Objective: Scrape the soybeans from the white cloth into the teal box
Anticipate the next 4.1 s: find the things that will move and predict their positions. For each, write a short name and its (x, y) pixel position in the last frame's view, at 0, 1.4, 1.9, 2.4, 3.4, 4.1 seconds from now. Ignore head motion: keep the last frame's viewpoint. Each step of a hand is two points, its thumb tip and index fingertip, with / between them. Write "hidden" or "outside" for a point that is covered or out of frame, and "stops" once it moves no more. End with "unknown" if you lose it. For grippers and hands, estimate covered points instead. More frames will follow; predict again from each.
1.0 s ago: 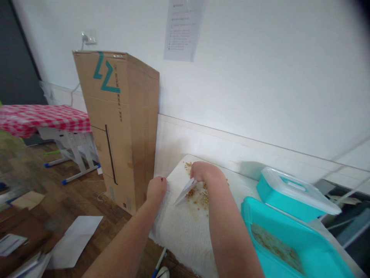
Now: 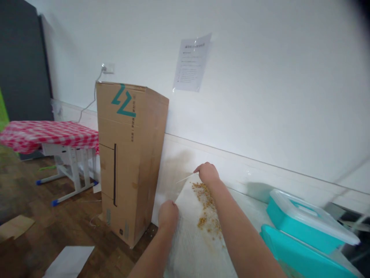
white slotted plastic scraper: (187, 178) (201, 182) (192, 183) (194, 185) (191, 196) (195, 202)
pile of soybeans: (206, 207) (212, 208) (208, 210) (211, 212) (215, 215) (218, 214)
right hand: (202, 173)/(196, 174) (210, 180)/(205, 179) (200, 178)/(197, 177) (205, 184)/(200, 183) (212, 197)/(204, 196) (221, 207)/(211, 207)

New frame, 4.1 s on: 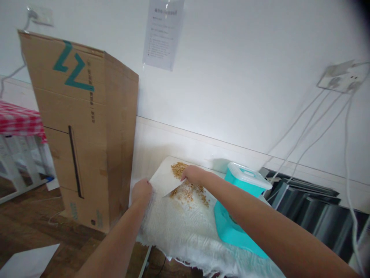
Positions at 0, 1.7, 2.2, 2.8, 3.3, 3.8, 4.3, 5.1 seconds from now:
white slotted plastic scraper: (166, 179) hidden hidden (202, 204) (182, 182) (180, 188) (182, 192) (184, 199)

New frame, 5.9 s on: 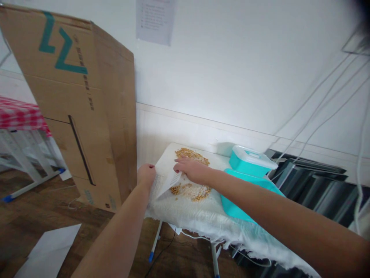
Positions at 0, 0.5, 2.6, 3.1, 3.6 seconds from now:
white slotted plastic scraper: (169, 181) (176, 188) hidden hidden (207, 197)
pile of soybeans: (191, 179) (195, 170) hidden hidden (186, 177)
right hand: (185, 169)/(175, 175) (187, 177)/(178, 184) unknown

